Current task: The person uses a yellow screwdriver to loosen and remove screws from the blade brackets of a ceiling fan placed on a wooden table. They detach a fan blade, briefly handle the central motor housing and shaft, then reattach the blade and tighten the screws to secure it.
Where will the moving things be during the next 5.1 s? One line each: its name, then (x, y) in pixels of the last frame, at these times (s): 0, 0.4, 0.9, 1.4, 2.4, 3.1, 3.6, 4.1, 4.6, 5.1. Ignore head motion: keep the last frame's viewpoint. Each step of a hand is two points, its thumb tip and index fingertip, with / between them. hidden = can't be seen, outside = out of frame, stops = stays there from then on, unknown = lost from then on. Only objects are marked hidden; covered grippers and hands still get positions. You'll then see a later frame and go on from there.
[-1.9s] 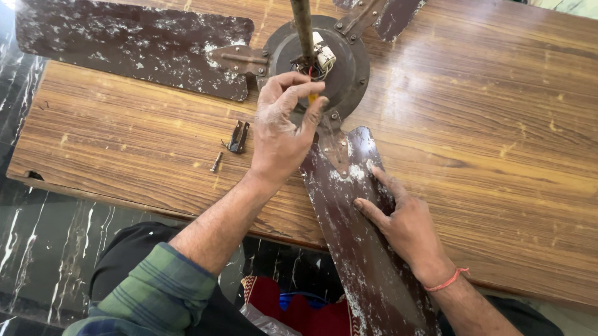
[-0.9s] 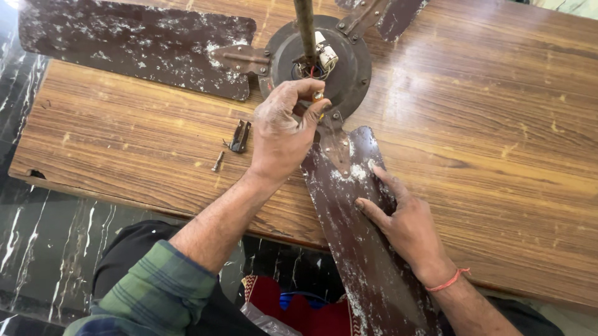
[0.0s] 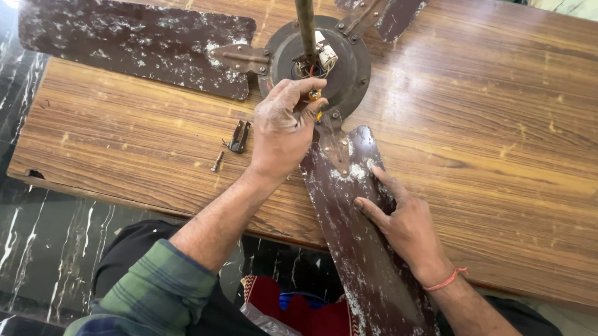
yellow screwdriver: (318, 109) (331, 95) (332, 101) (335, 104) (339, 101) hidden hidden hidden hidden (333, 103)
left hand: (326, 102)/(324, 80) (331, 90)/(331, 68) (333, 95)/(340, 75) (335, 102)/(348, 83) (340, 98)/(346, 79) (353, 109)/(353, 91) (353, 106)/(350, 92) (350, 105)/(349, 91) (350, 103)/(347, 90) (351, 106)/(344, 92)

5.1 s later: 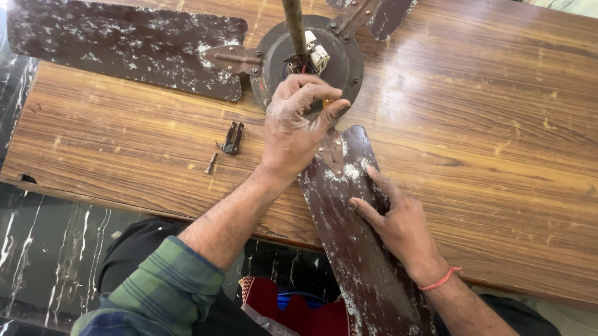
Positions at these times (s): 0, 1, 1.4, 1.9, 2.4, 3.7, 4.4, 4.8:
yellow screwdriver: (327, 105) (327, 103) (330, 102) (331, 102) (310, 96) (375, 216) (393, 175) (389, 171)
left hand: (345, 108)/(337, 94) (342, 108)/(343, 87) (340, 105)/(339, 87) (331, 111)/(344, 91) (314, 87)/(310, 61) (380, 230)/(378, 209) (301, 150)/(305, 146) (320, 145)/(316, 139)
right hand: (355, 206)/(372, 173) (353, 203)/(370, 168) (354, 203)/(370, 170) (353, 204)/(370, 170) (351, 205)/(369, 168) (356, 232)/(364, 193) (388, 182)/(388, 174) (375, 176)/(379, 176)

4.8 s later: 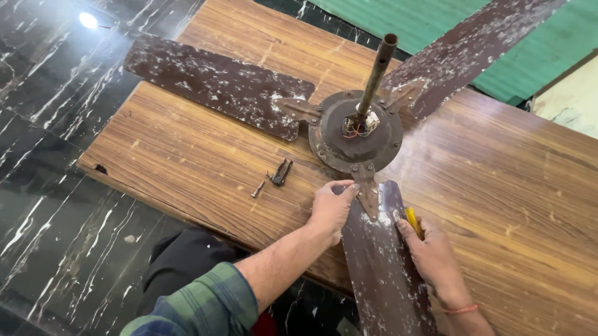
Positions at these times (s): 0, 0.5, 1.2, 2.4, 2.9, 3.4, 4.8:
yellow screwdriver: (412, 220) (408, 223) (404, 217) (430, 227) (427, 224) hidden hidden
dark metal shackle clamp: (281, 172) (281, 172) (281, 172) (281, 172) (281, 172) (281, 172) (280, 158)
metal bolt: (258, 189) (258, 189) (258, 189) hidden hidden (390, 206) (414, 214)
left hand: (358, 186)/(354, 182) (363, 188)/(361, 186) (362, 190)/(362, 188) (256, 182)/(244, 175) (255, 174)/(252, 166) (384, 203)/(380, 199) (285, 164)/(272, 157)
right hand: (401, 221)/(402, 223) (400, 228)/(398, 236) (403, 228)/(401, 239) (428, 233)/(442, 220) (434, 224)/(454, 211) (392, 236)/(402, 211) (424, 217)/(421, 206)

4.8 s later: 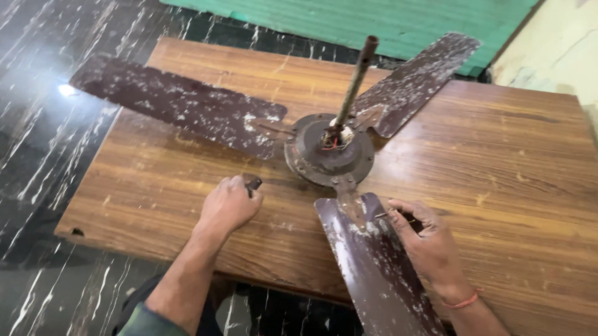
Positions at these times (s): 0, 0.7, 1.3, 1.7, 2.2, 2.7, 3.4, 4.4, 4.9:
dark metal shackle clamp: (252, 186) outside (378, 3) outside (379, 8) (376, 27) (378, 28) (378, 28) (366, 20)
metal bolt: (385, 214) (404, 47) (390, 33) (391, 34) (392, 37) (392, 44) (394, 45) (384, 46) (378, 35)
left hand: (255, 192)/(242, 188) outside outside outside outside (389, 16)/(390, 13) (394, 16)/(391, 14) (394, 16)/(395, 14) (379, 5)/(382, 3)
right hand: (391, 216)/(388, 206) (418, 37)/(420, 35) (405, 36)/(410, 29) (407, 38)/(410, 30) (407, 40)/(412, 31) (410, 41)/(414, 34) (410, 46)/(414, 39) (395, 51)/(396, 55) (382, 41)/(386, 42)

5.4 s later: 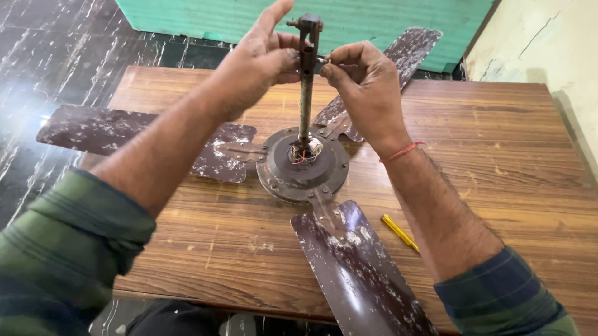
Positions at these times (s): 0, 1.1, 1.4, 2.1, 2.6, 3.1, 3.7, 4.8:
dark metal shackle clamp: (308, 44) (294, 48) (288, 56) (290, 55) (289, 49) (290, 53) (291, 55) (274, 51)
metal bolt: (318, 59) (303, 68) (296, 75) (295, 70) (295, 65) (295, 69) (293, 69) hidden
left hand: (293, 56)/(290, 5) (288, 70)/(294, 48) (284, 80)/(285, 55) (289, 82)/(286, 59) (287, 81)/(283, 54) (283, 75)/(286, 57) (285, 81)/(286, 63) (271, 88)/(265, 66)
right hand: (324, 67)/(332, 62) (313, 71)/(307, 63) (307, 77)/(301, 74) (298, 77)/(298, 71) (303, 61)/(305, 69) (303, 74)/(303, 69) (303, 77)/(306, 75) (318, 132)/(317, 108)

